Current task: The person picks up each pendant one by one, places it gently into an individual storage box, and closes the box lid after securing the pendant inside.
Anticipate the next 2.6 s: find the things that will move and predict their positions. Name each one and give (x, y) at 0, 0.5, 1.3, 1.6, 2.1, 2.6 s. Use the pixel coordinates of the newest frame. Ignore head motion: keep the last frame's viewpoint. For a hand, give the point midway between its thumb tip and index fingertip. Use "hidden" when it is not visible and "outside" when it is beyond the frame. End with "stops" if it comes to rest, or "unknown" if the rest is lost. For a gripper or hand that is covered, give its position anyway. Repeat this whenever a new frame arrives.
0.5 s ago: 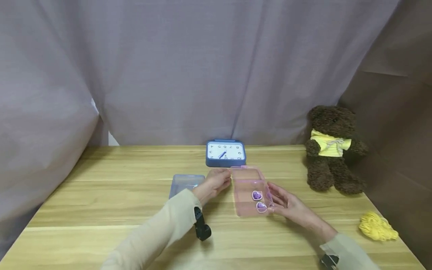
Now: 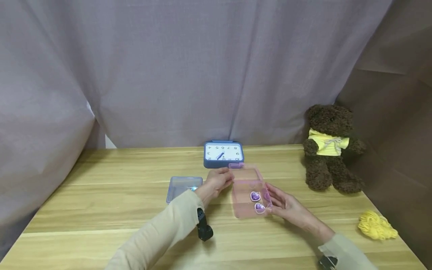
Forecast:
left hand: (237, 172) (240, 165) (240, 187) (241, 192) stops

